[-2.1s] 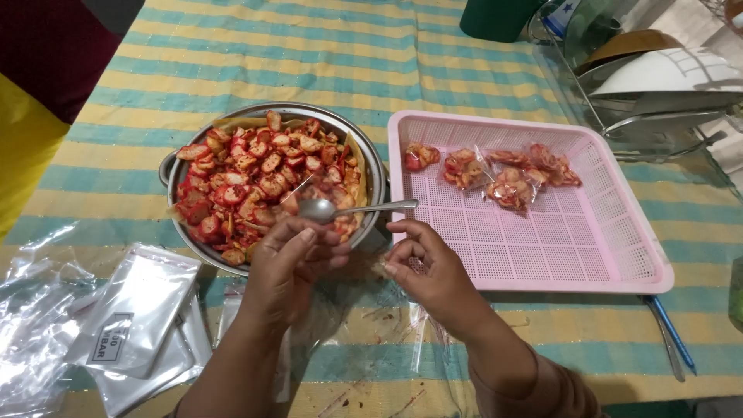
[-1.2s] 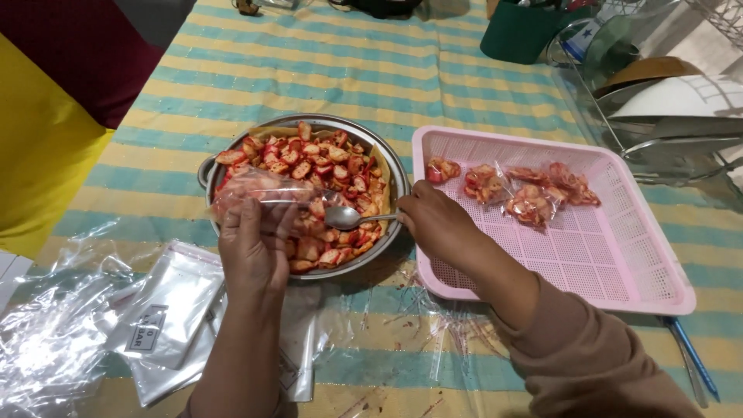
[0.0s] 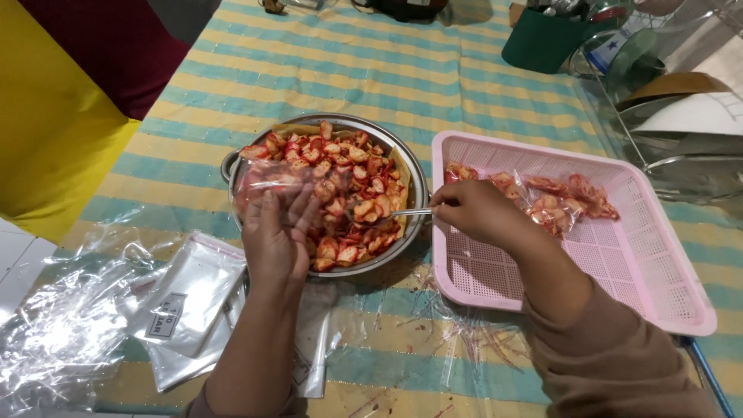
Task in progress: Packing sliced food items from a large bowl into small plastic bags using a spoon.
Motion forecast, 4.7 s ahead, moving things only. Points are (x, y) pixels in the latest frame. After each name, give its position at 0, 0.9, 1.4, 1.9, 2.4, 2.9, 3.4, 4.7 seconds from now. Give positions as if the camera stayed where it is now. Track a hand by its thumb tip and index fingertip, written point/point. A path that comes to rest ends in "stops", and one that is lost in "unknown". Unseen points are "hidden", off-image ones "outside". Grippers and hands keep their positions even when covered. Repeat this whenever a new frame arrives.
metal spoon: (401, 212) (390, 196) (405, 193) (389, 222) (404, 217) (421, 211) (421, 211) (406, 209)
small clear plastic bag: (284, 189) (289, 192) (284, 190) (296, 196) (296, 192) (300, 190) (309, 186) (293, 201)
left hand: (266, 191)/(271, 200) (274, 193)/(282, 202) (259, 193)/(265, 203) (277, 196)/(283, 206) (284, 204)/(288, 209) (293, 203)/(297, 210) (302, 207)/(304, 192) (271, 197)/(283, 205)
right hand: (436, 221)/(429, 219) (430, 199)/(421, 199) (443, 194)/(437, 197) (419, 213)/(413, 201) (359, 220)/(349, 201) (354, 218)/(340, 195) (344, 235)/(319, 192) (444, 213)/(442, 222)

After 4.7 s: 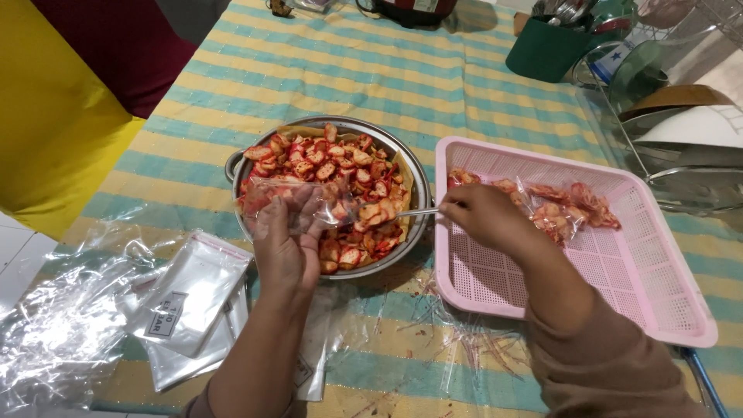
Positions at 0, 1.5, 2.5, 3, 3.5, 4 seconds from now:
metal spoon: (409, 212) (415, 187) (402, 195) (393, 216) (399, 213) (418, 180)
left hand: (275, 198)/(286, 206) (260, 196)/(271, 186) stops
right hand: (446, 218)/(445, 226) (454, 199)/(450, 199) (427, 212)/(427, 212) (411, 222)/(416, 229) (432, 216)/(430, 220) (463, 181)/(461, 186)

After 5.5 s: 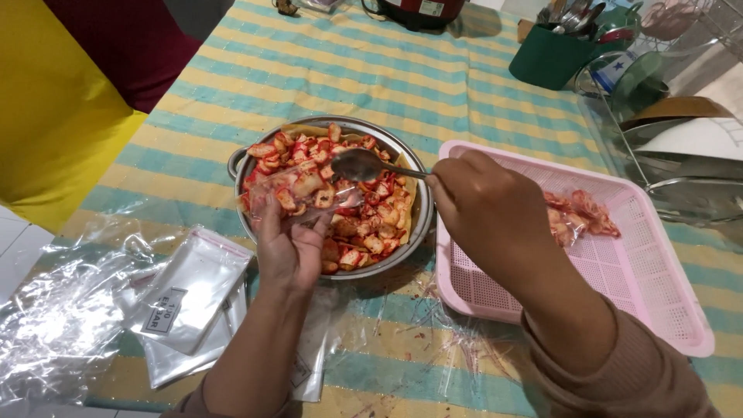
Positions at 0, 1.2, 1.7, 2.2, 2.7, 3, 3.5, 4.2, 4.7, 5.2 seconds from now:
metal spoon: (395, 170) (410, 168) (389, 224) (384, 226) (387, 231) (396, 223) (434, 188) (400, 153) (401, 225) (421, 217)
small clear plastic bag: (304, 192) (298, 192) (296, 192) (297, 192) (296, 192) (296, 192) (295, 191) (300, 195) (307, 202) (328, 208)
left hand: (265, 192)/(282, 184) (265, 194)/(271, 180) (263, 191)/(282, 180) (267, 192)/(281, 179) (268, 193)/(277, 184) (266, 192)/(282, 182) (266, 192)/(287, 181) (269, 195)/(294, 183) (279, 199)/(305, 184) (311, 219)/(323, 191)
right hand: (435, 180)/(439, 179) (443, 186)/(447, 187) (416, 225)/(417, 230) (409, 229)/(405, 228) (413, 234)/(406, 234) (431, 225)/(427, 226) (485, 193)/(479, 194) (439, 173)/(439, 176) (426, 228)/(430, 220) (356, 217)/(354, 218)

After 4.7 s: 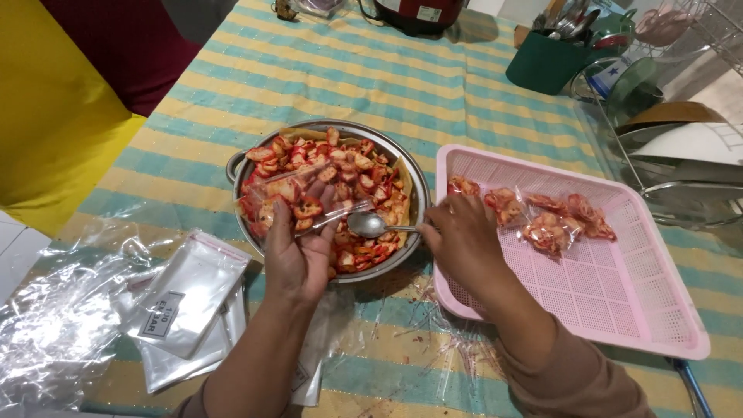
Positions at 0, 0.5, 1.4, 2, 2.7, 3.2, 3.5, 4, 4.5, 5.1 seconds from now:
small clear plastic bag: (304, 204) (325, 211) (396, 265) (395, 263) (397, 271) (397, 263) (402, 252) (407, 250) (406, 250) (391, 237)
left hand: (277, 201)/(302, 187) (308, 222)/(320, 194) (368, 239)/(369, 240) (374, 247)/(372, 237) (368, 255)/(376, 257) (367, 246)/(373, 237) (371, 252)/(360, 252) (387, 261)/(375, 267) (388, 263)/(379, 239) (374, 257)/(362, 231)
right hand: (423, 231)/(427, 222) (353, 220)/(351, 221) (419, 237)/(418, 226) (413, 245)/(409, 230) (424, 254)/(418, 251) (438, 253)/(430, 253) (447, 244)/(436, 246) (446, 238)/(442, 244) (442, 239)/(444, 242) (402, 259)/(411, 216)

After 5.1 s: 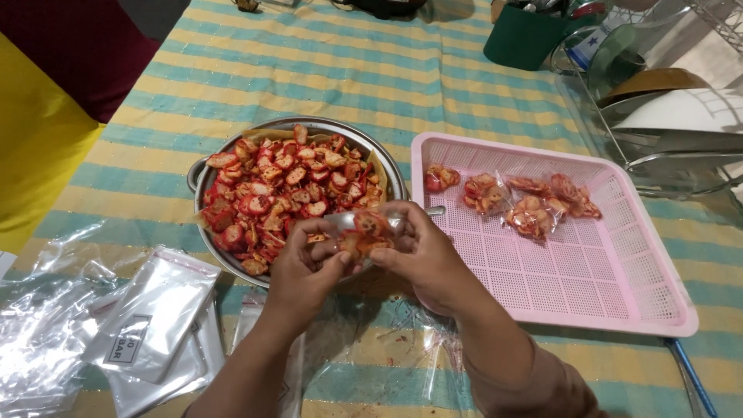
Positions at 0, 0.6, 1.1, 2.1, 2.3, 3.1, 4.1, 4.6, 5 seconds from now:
small clear plastic bag: (363, 236) (363, 236) (401, 226) (486, 245) stops
small clear plastic bag: hidden hidden hidden (353, 341) (350, 343) (357, 346) (368, 325) (368, 333) (366, 321)
left hand: (345, 259)/(331, 233) (341, 257)/(330, 225) (327, 247)/(314, 211) (246, 221)/(247, 190) (247, 222)/(249, 191) (283, 223)/(287, 199) (351, 291)/(384, 257) (348, 300)/(368, 288) (365, 300)/(376, 258)
right hand: (371, 260)/(381, 213) (395, 242)/(383, 233) (441, 230)/(423, 225) (376, 352)/(375, 351) (358, 378)/(370, 352) (384, 324)/(377, 324) (403, 294)/(399, 296) (450, 271)/(443, 270) (434, 270)/(426, 269)

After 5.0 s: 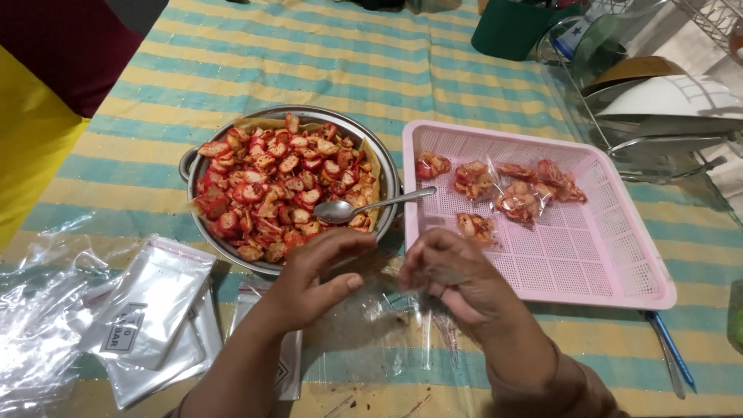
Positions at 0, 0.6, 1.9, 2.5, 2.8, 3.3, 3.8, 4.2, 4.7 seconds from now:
metal spoon: (370, 204) (370, 204) (370, 204) (370, 204) (370, 204) (363, 205) (366, 198) (362, 233) (362, 195)
small clear plastic bag: (362, 300) (351, 214) (343, 226) (340, 226) (332, 229) (258, 195) stops
left hand: (360, 278)/(370, 239) (339, 236)/(335, 243) (339, 246)/(341, 246) (316, 230)/(327, 213) (312, 216)/(309, 230) (226, 192)/(229, 207) (215, 191)/(221, 205) (214, 191)/(220, 198) (217, 191)/(224, 194)
right hand: (426, 250)/(419, 250) (422, 236)/(367, 258) (385, 284)/(380, 261) (398, 250)/(369, 247) (383, 252)/(364, 247) (391, 217)/(386, 188) (406, 200)/(398, 196) (404, 233)/(388, 229) (404, 213)/(394, 205)

